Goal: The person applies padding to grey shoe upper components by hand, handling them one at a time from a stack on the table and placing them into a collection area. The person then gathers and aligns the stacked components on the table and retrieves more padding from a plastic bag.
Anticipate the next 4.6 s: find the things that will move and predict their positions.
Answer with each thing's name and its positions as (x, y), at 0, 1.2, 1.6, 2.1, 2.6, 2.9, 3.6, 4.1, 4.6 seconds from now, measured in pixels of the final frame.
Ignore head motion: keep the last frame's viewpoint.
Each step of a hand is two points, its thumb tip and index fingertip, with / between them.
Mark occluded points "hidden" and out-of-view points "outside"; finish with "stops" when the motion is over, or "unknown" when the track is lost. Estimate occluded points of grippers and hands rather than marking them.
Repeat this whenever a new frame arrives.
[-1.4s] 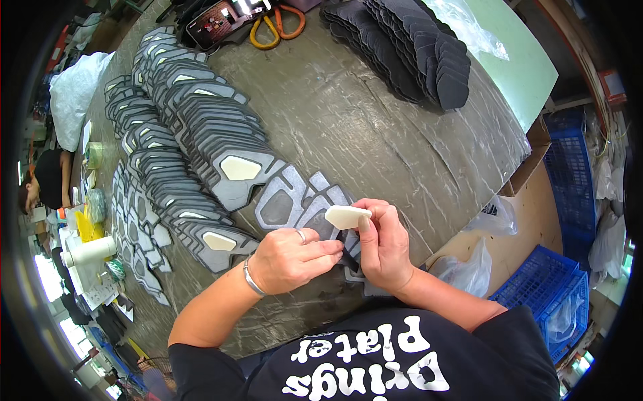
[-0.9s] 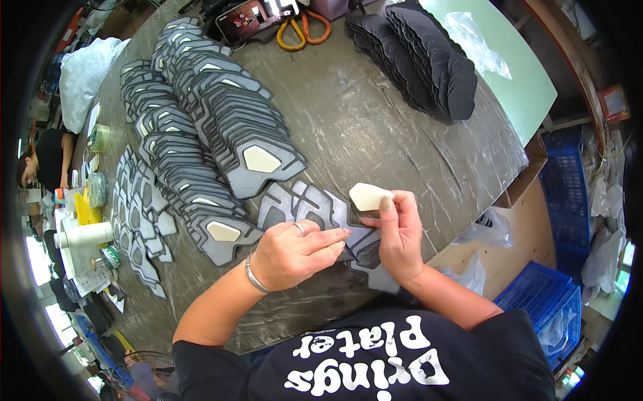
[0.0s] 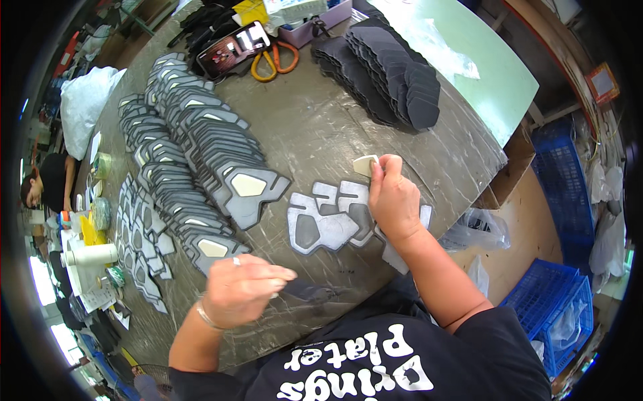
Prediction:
grey shoe upper piece: (306, 292) (284, 289) (284, 289) (281, 283) (279, 309) (281, 309) stops
grey shoe upper piece: (402, 249) (390, 231) (395, 228) (388, 223) stops
cream foam pad: (365, 165) (379, 137) (390, 172) (415, 169) (302, 270) (290, 294) (291, 292) (284, 296) (283, 298)
left hand: (280, 282)/(284, 284) (374, 236)/(369, 225) (383, 241)/(373, 222) (295, 295)/(270, 274) (299, 323)/(284, 309) (301, 330)/(289, 313) stops
right hand: (375, 165)/(382, 164) (394, 141)/(387, 145) (404, 174)/(399, 175) (424, 183)/(420, 183) (315, 268)/(317, 267) (302, 287)/(312, 288) stops

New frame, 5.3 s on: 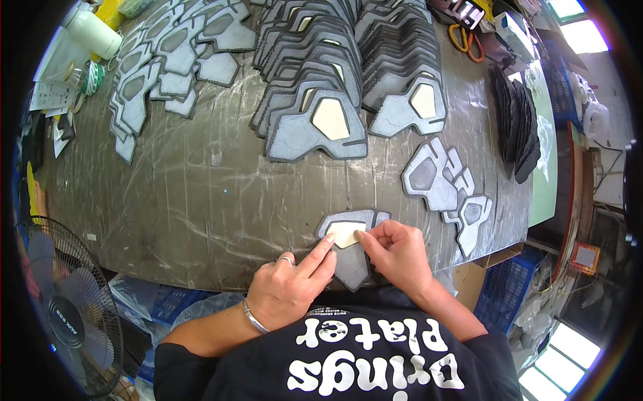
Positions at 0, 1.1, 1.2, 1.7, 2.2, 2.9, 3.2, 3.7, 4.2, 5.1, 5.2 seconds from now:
grey shoe upper piece: (349, 244) (321, 137) stops
grey shoe upper piece: hidden hidden hidden hidden hidden hidden hidden hidden hidden (404, 250) (400, 229)
grey shoe upper piece: (428, 176) (428, 176) (428, 176) (428, 176) (428, 176) (411, 169) (419, 172) (430, 174) (426, 158) (426, 226) (422, 211)
cream foam pad: (345, 234) (333, 127) stops
cream foam pad: hidden hidden hidden (359, 233) (419, 209) (456, 107) (446, 109) (445, 109) (445, 108) (439, 105) (440, 107)
bunch of cream foam pads: hidden (297, 252) (320, 234) (346, 227) (370, 217) hidden hidden hidden hidden hidden hidden
left hand: (319, 279)/(329, 255) (286, 219)/(290, 220) (306, 202)/(308, 199) (364, 210)/(360, 200) (379, 195)/(376, 187) (408, 206)/(414, 193) (414, 206)/(424, 196) (429, 199)/(431, 192) (434, 195)/(440, 181) (406, 233)/(412, 231) (393, 237)/(401, 235)
right hand: (361, 235)/(369, 242) (321, 259)/(319, 222) (324, 262)/(321, 225) (362, 243)/(362, 228) (434, 214)/(423, 210) (461, 112)/(455, 112) (451, 117)/(453, 116) (450, 118)/(453, 116) (449, 116)/(452, 116) (441, 116)/(444, 115) (445, 114)/(446, 115)

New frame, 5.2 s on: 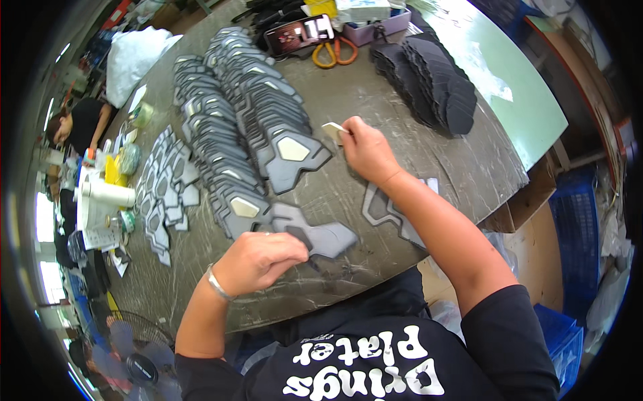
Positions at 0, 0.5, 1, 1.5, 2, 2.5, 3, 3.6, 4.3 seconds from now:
grey shoe upper piece: (298, 256) (313, 203) (312, 207) (278, 264) (279, 272) (279, 272) (284, 276) stops
grey shoe upper piece: (314, 235) (352, 218) (341, 221) stops
cream foam pad: (334, 131) (343, 123) (352, 199) (357, 199) (315, 251) (296, 283) (301, 269) (286, 272) (287, 272)
left hand: (301, 263)/(305, 259) (338, 240)/(340, 237) (332, 241)/(339, 240) (293, 289)/(305, 284) (300, 284)/(296, 268) (294, 294)/(289, 287) (279, 296)/(275, 285) (280, 304)/(280, 287) (280, 304)/(284, 289)
right hand: (341, 134)/(347, 132) (349, 129)/(351, 128) (359, 207)/(354, 202) (364, 205)/(358, 202) (324, 258)/(323, 252) (319, 278)/(316, 269) (308, 264)/(319, 266) (299, 262)/(313, 264) (302, 263)/(313, 265)

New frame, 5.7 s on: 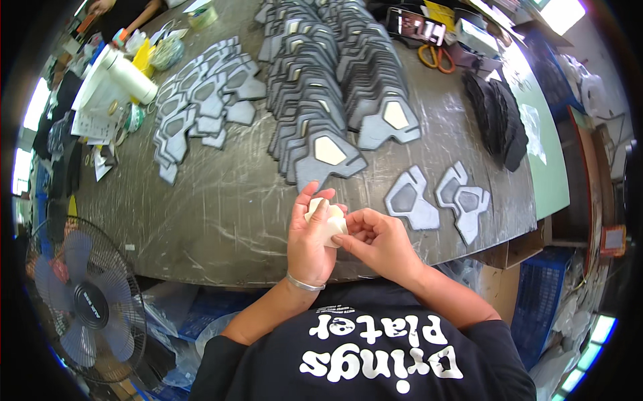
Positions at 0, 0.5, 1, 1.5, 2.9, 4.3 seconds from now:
grey shoe upper piece: (411, 199) (411, 199) (408, 197) (372, 200) (381, 226) (381, 225)
bunch of cream foam pads: (328, 222) (354, 230) (356, 227) (350, 243) hidden hidden
left hand: (318, 201)/(320, 186) (340, 207)/(354, 211) (377, 227)/(372, 217) (369, 246)/(379, 237) (353, 252)/(364, 232) (349, 248)/(360, 234)
right hand: (337, 240)/(343, 228) (357, 246)/(363, 219) (409, 228)/(415, 208) (393, 238)/(388, 233) (394, 218)/(394, 227) (390, 225)/(395, 200)

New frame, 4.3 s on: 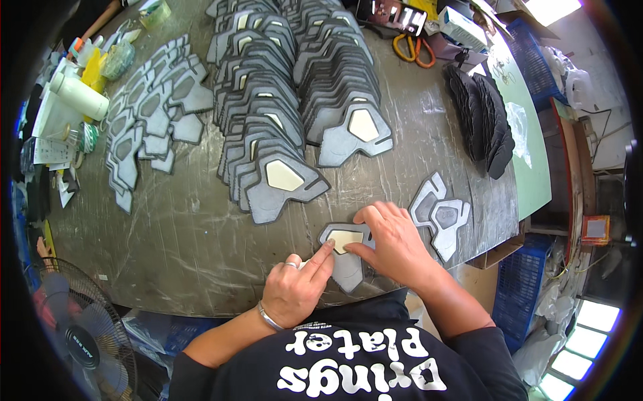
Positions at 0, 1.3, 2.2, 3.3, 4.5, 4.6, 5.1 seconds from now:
grey shoe upper piece: (347, 252) (363, 130) stops
grey shoe upper piece: (448, 225) (448, 224) (340, 241) (404, 225) (383, 245) stops
grey shoe upper piece: (427, 200) (427, 200) (309, 211) (330, 230) (304, 254) stops
cream foam pad: (346, 241) (375, 123) stops
cream foam pad: hidden hidden hidden hidden hidden (332, 281) (360, 247)
bunch of cream foam pads: hidden (311, 257) hidden hidden (311, 291) (321, 293) (333, 277)
left hand: (314, 272)/(325, 259) (328, 245)/(330, 233) (295, 250)/(297, 231) (307, 248)/(305, 223) (326, 285)/(336, 261) (316, 266)/(341, 242) (327, 253)/(354, 242)
right hand: (357, 248)/(361, 221) (449, 213)/(468, 189) (371, 235)/(377, 215) (429, 208)/(424, 189) (363, 279)/(359, 260) (351, 288)/(345, 269) (377, 253)/(373, 247)

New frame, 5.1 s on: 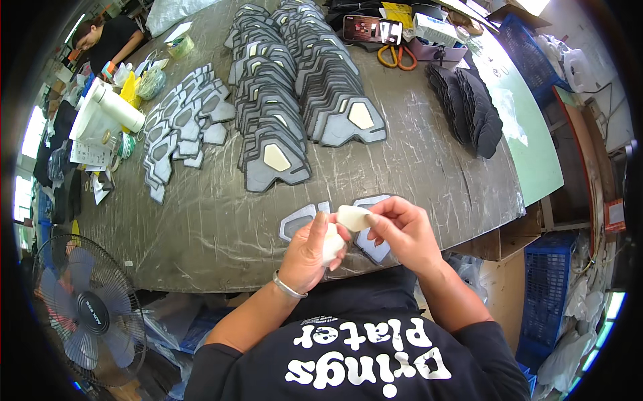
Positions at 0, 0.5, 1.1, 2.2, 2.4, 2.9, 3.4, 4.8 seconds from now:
grey shoe upper piece: (374, 226) (374, 226) (374, 226) (374, 224) (375, 225) (374, 226) (357, 145) (340, 130)
cream foam pad: (354, 217) (367, 221) (385, 222) (371, 216) (371, 217) (370, 216) (365, 137) (349, 121)
bunch of cream foam pads: (331, 244) hidden hidden hidden hidden hidden (304, 244) (309, 252)
left hand: (322, 216)/(351, 216) (363, 236)/(363, 223) (372, 251)/(376, 236) (353, 250)/(361, 227) (352, 250)/(362, 227) (351, 247)/(360, 226) (298, 224)/(307, 212) (307, 253)/(309, 256)
right hand: (369, 221)/(367, 218) (388, 239)/(389, 233) (398, 231)/(393, 230) (386, 221)/(390, 230) (386, 222)/(390, 230) (386, 225)/(395, 213) (375, 164)/(381, 149) (328, 255)/(315, 234)

